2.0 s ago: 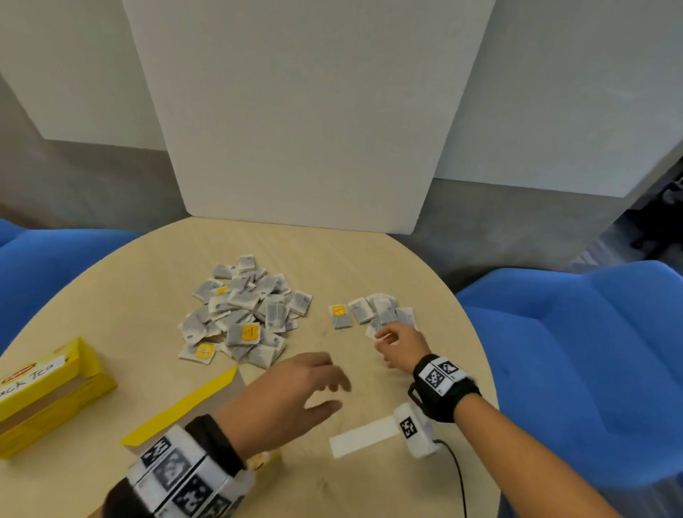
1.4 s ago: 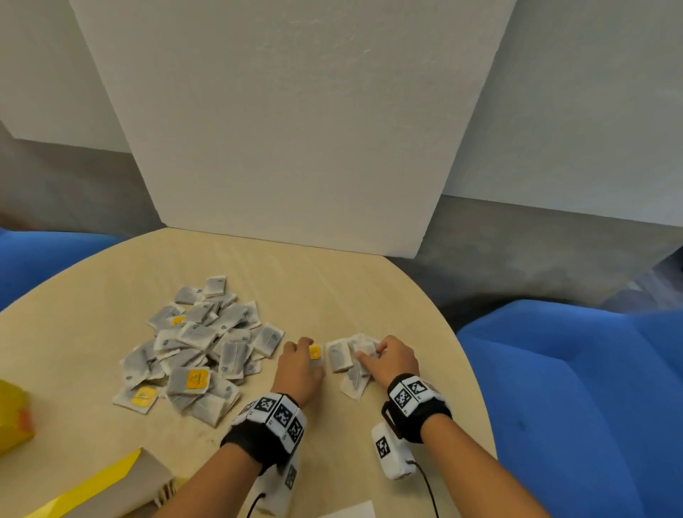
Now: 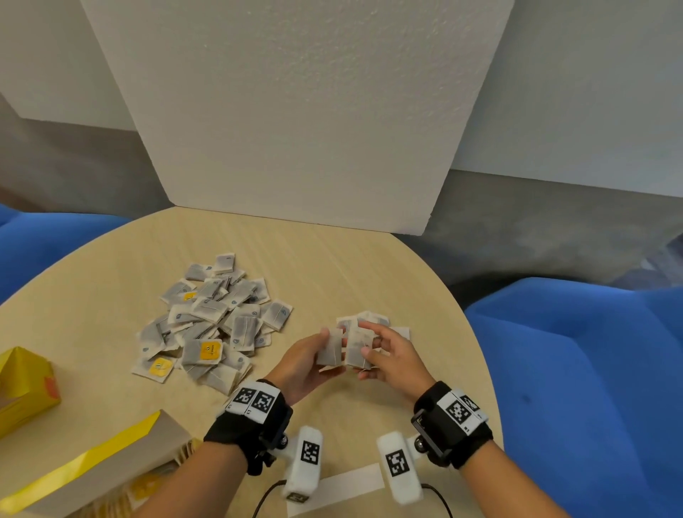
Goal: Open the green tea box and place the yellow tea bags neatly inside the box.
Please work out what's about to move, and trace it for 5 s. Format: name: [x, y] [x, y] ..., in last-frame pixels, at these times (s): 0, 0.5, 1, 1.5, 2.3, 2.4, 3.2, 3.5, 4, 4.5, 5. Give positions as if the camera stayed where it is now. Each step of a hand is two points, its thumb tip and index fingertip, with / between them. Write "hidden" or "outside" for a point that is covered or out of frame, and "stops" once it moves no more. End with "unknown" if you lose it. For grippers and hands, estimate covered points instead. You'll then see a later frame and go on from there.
open yellow tea box filled with tea bags: [112, 475] [112, 475] [112, 475] [112, 475] [112, 475] [112, 475] [112, 475] outside [163, 494] [158, 503] [143, 514]
stack of several tea bags: [346, 347] [319, 359] [306, 353] [319, 358] [323, 358] [332, 352] [259, 471] [230, 444] [194, 495] [187, 499] outside
left hand: [326, 329]/[349, 334] [323, 354]/[328, 341] [306, 328]/[314, 332] [319, 349]/[324, 332] [314, 327]/[328, 333] [316, 327]/[333, 331] [263, 471]/[241, 395] [120, 488]/[144, 477] [166, 484]/[187, 466] [167, 487]/[182, 466] outside
right hand: [361, 350]/[357, 324] [343, 340]/[347, 341] [333, 328]/[344, 330] [326, 346]/[329, 355] [354, 339]/[363, 328] [343, 352]/[353, 343] [242, 508]/[250, 472] [217, 462]/[229, 436] [175, 513]/[196, 488] [176, 505]/[180, 485] outside/[153, 511]

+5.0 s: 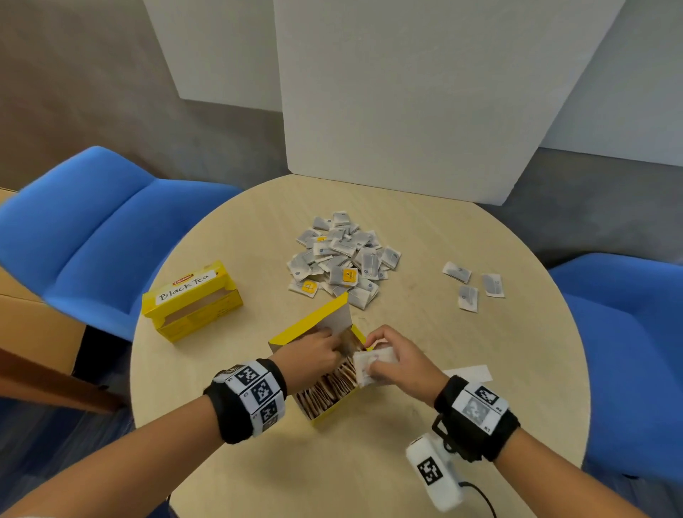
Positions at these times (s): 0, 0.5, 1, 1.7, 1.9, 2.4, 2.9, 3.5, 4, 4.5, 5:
stack of several tea bags: [374, 364] [390, 340] [391, 324] [385, 325] [387, 336] [393, 334] hidden hidden [396, 337] [389, 334] [369, 316]
left hand: [304, 382]/[319, 375] [330, 351]/[338, 348] [315, 363]/[329, 357] [322, 366]/[338, 353] [317, 379]/[333, 367] [307, 391]/[317, 377] [332, 355]/[350, 336] [326, 366]/[353, 338] [339, 350]/[340, 345] [349, 343]/[352, 335] [350, 342]/[358, 335]
right hand: [367, 365]/[366, 347] [382, 341]/[384, 326] [383, 323]/[389, 308] [392, 322]/[378, 304] [389, 331]/[384, 309] [381, 324]/[389, 306] [357, 343]/[361, 338] [372, 333]/[371, 337] [398, 311]/[402, 316] [379, 341]/[398, 328] [357, 320]/[354, 309]

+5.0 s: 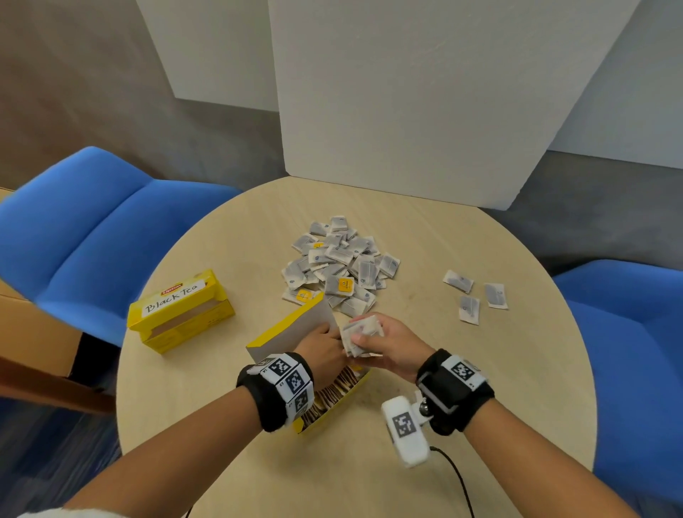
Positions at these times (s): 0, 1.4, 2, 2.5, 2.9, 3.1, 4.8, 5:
open yellow tea box filled with tea bags: [318, 376] [318, 393] [319, 396] [317, 395] [314, 395] [314, 395] hidden [321, 387]
stack of several tea bags: [362, 334] [335, 341] [328, 344] [321, 351] [319, 351] [319, 351] hidden hidden
left hand: [343, 357]/[353, 349] [325, 371]/[335, 356] [322, 384]/[332, 367] [317, 411]/[321, 401] [317, 426]/[318, 411] [318, 422]/[319, 408] unknown
right hand: [351, 337]/[348, 325] [333, 343]/[336, 333] [327, 346]/[331, 335] [332, 357]/[329, 348] [327, 339]/[328, 339] [328, 343]/[323, 338] [326, 342]/[322, 336] [326, 341]/[323, 332]

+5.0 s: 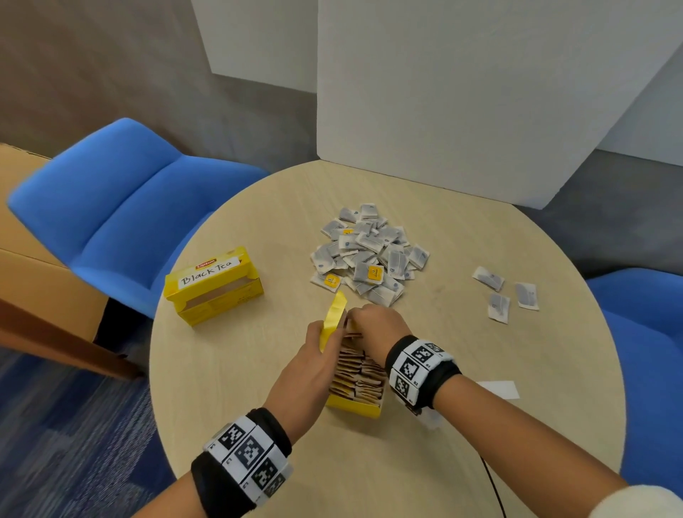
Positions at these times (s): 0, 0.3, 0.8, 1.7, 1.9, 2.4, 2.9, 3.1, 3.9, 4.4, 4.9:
open yellow tea box filled with tea bags: [354, 372] [354, 370] [353, 371] [349, 371] [348, 370] [348, 368] [344, 365] [341, 368] [340, 366] [332, 338] [332, 338]
left hand: [345, 360]/[345, 317] [348, 358]/[349, 320] [346, 356]/[350, 323] [340, 371]/[353, 320] [337, 371]/[353, 319] [329, 373]/[342, 318] [327, 365]/[347, 319] [321, 365]/[342, 316] [323, 355]/[346, 316] [527, 267]/[542, 263] [491, 303]/[487, 289]
right hand: [355, 327]/[352, 318] [357, 330]/[342, 321] [354, 329]/[350, 320] [357, 327]/[348, 317] [358, 322]/[353, 316] [364, 319]/[357, 311] [357, 311]/[362, 303] [350, 342]/[353, 327] [358, 326]/[367, 318] [522, 302]/[525, 293] [520, 294]/[534, 294]

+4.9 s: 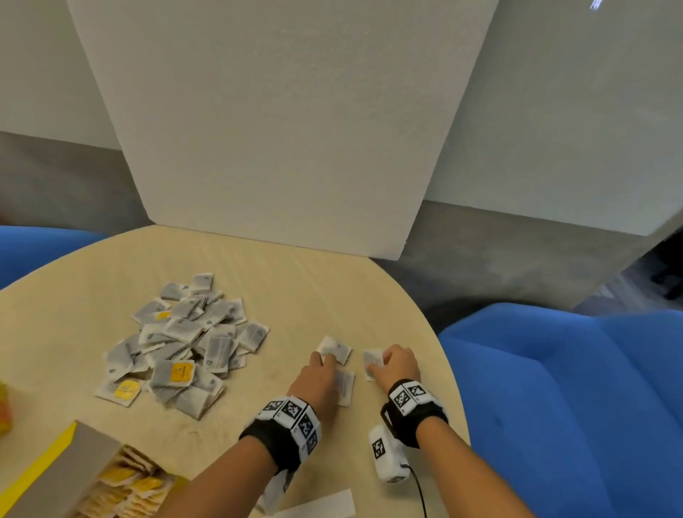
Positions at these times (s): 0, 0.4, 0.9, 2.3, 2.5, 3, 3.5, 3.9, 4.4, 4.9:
open yellow tea box filled with tea bags: [91, 481] [91, 481] [91, 481] [91, 481] [91, 481] [91, 481] outside [109, 494] [97, 493] [103, 484]
bunch of three tea bags: [349, 368] [351, 380] [346, 385] [201, 471] [150, 511] outside [182, 483] [183, 448] [169, 454] [169, 457]
left hand: [333, 383]/[332, 364] [332, 364]/[333, 341] [327, 355]/[331, 344] [190, 471]/[199, 483] [143, 499]/[164, 488] outside [109, 508]/[143, 476] [133, 509]/[166, 467] [140, 511]/[163, 478] [161, 512]/[154, 503]
right hand: [367, 364]/[382, 362] [356, 381]/[361, 371] [340, 387]/[353, 374] [173, 511]/[185, 429] outside/[119, 477] outside [167, 498]/[178, 499] [169, 457]/[173, 457] [152, 469]/[172, 461] [154, 470]/[166, 454]

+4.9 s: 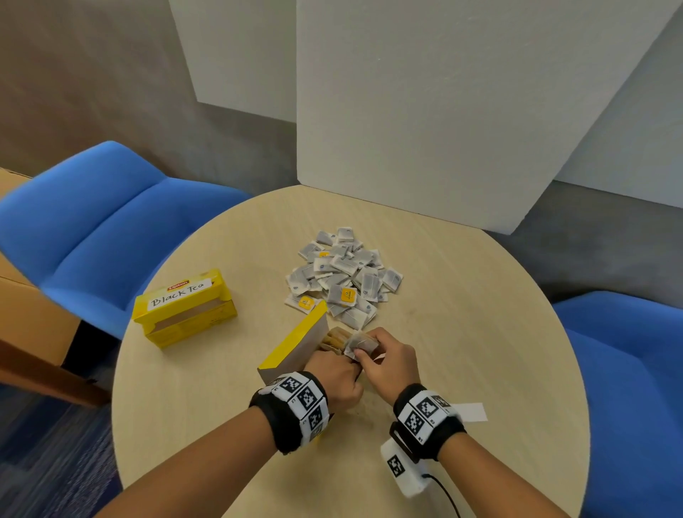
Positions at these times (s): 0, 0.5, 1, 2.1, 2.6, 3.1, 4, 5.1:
open yellow tea box filled with tea bags: [309, 358] [311, 367] [308, 369] [306, 371] [306, 373] [315, 376] [307, 379] [309, 380]
bunch of three tea bags: [361, 345] [349, 352] [337, 354] [334, 362] hidden hidden hidden hidden
left hand: [364, 376]/[348, 375] [351, 394]/[351, 372] [344, 398]/[349, 377] [339, 419]/[346, 374] [324, 395]/[330, 387] [329, 391]/[336, 379] [337, 366]/[344, 353] [332, 372]/[333, 350]
right hand: [355, 350]/[361, 342] [350, 367]/[348, 355] [350, 381]/[340, 354] [348, 373]/[337, 348] [348, 360]/[340, 342] [354, 357]/[347, 337] [343, 375]/[337, 353] [341, 366]/[333, 350]

